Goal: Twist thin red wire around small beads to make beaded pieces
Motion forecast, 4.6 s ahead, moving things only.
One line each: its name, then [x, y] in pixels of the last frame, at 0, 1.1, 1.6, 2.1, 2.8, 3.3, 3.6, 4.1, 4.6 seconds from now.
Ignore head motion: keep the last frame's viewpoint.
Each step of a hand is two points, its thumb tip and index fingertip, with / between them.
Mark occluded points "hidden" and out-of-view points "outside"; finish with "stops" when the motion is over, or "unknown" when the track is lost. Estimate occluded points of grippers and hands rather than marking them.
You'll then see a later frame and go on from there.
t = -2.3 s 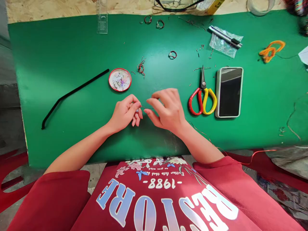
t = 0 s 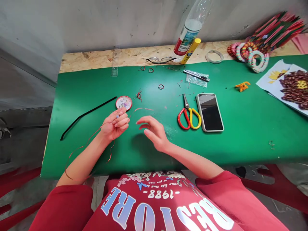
thin red wire with beaded ring: [117, 117] [127, 123] [144, 112] [144, 117] [146, 119] [152, 118] [153, 118] [151, 119] [145, 121]
left hand: [122, 110]/[117, 115] [134, 118]/[126, 123] [143, 103]/[141, 108] [142, 105]/[142, 113] [144, 111]/[143, 115] [153, 117]/[151, 117] [153, 117]/[152, 115] [150, 113]/[148, 114] [140, 111]/[138, 114]
right hand: [143, 130]/[138, 123] [271, 80]/[243, 91] [172, 107]/[168, 114] [151, 121]/[161, 130] [153, 122]/[164, 132] [154, 118]/[161, 127] [155, 118]/[158, 125] [157, 118]/[156, 116] [185, 107]/[182, 109]

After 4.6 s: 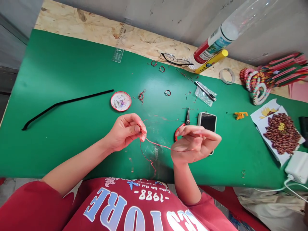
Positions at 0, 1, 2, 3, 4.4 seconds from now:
thin red wire with beaded ring: [145, 137] [151, 135] [156, 141] [135, 117] [156, 139]
left hand: [143, 126]/[139, 126] [152, 132]/[150, 131] [157, 145]/[156, 141] [139, 110]/[134, 110] [157, 138]/[154, 137]
right hand: [198, 135]/[192, 134] [150, 129]/[151, 128] [174, 112]/[176, 119] [167, 134]/[160, 135] [158, 116]/[158, 122]

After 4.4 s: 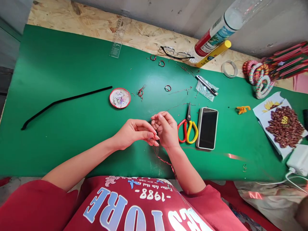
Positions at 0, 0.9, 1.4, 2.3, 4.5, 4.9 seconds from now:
thin red wire with beaded ring: [156, 136] [153, 158] [147, 136] [144, 133] [145, 131] [147, 136]
left hand: [158, 135]/[155, 133] [155, 156]/[154, 154] [151, 128]/[148, 129] [147, 127]/[146, 127] [148, 131]/[143, 132] [150, 133]/[148, 133]
right hand: [158, 113]/[158, 118] [194, 106]/[194, 109] [165, 118]/[157, 109] [149, 129]/[144, 116] [177, 112]/[170, 107] [154, 137]/[143, 122]

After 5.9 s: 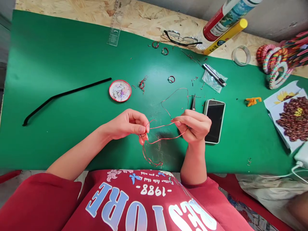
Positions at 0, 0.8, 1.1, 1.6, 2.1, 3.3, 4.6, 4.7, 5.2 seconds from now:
thin red wire with beaded ring: [146, 132] [140, 121] [140, 121] [138, 104] [142, 111] [144, 111] [147, 114] [148, 115] [150, 119]
left hand: [148, 131]/[147, 131] [140, 119]/[139, 118] [141, 117]/[138, 116] [141, 99]/[136, 101] [147, 103]/[141, 107] [146, 103]/[141, 106] [152, 109]/[147, 110] [152, 110]/[148, 111] [152, 115]/[150, 116]
right hand: [174, 119]/[173, 124] [195, 106]/[193, 114] [200, 109]/[199, 116] [212, 108]/[197, 102] [191, 111]/[181, 112] [186, 107]/[182, 107] [156, 119]/[154, 120] [155, 118]/[153, 119] [148, 119]/[159, 129]

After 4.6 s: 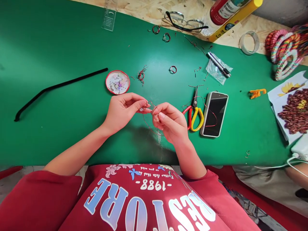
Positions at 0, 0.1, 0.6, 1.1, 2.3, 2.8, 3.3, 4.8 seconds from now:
thin red wire with beaded ring: [147, 107] [148, 108] [150, 113] [149, 113] [148, 112] [147, 110] [151, 113] [149, 112]
left hand: [153, 101]/[147, 103] [153, 103]/[148, 104] [152, 108]/[151, 110] [150, 108]/[149, 111] [150, 107]/[150, 108] [149, 104]/[150, 107] [149, 109]/[153, 111] [149, 109]/[151, 111]
right hand: [157, 112]/[155, 114] [155, 111]/[153, 113] [149, 112]/[160, 123] [150, 114]/[161, 121] [149, 115]/[157, 126] [154, 121]/[148, 126] [151, 113]/[153, 127] [150, 113]/[149, 122]

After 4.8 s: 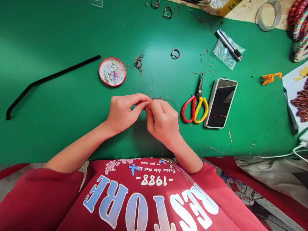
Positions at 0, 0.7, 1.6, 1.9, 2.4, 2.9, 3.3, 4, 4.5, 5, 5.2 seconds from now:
left hand: [148, 101]/[150, 104] [155, 102]/[151, 104] [154, 100]/[151, 102] [154, 99]/[151, 101] [153, 96]/[150, 100] [152, 99]/[151, 102] [153, 96]/[150, 97] [154, 98]/[149, 99] [155, 97]/[147, 101] [158, 99]/[149, 101] [156, 100]/[148, 103]
right hand: [149, 106]/[148, 115] [149, 108]/[148, 99] [146, 98]/[156, 110] [149, 101]/[150, 107] [150, 107]/[148, 107] [145, 104]/[149, 105] [149, 101]/[149, 102] [147, 100]/[154, 105] [147, 100]/[156, 107] [155, 96]/[161, 106] [154, 99]/[154, 103]

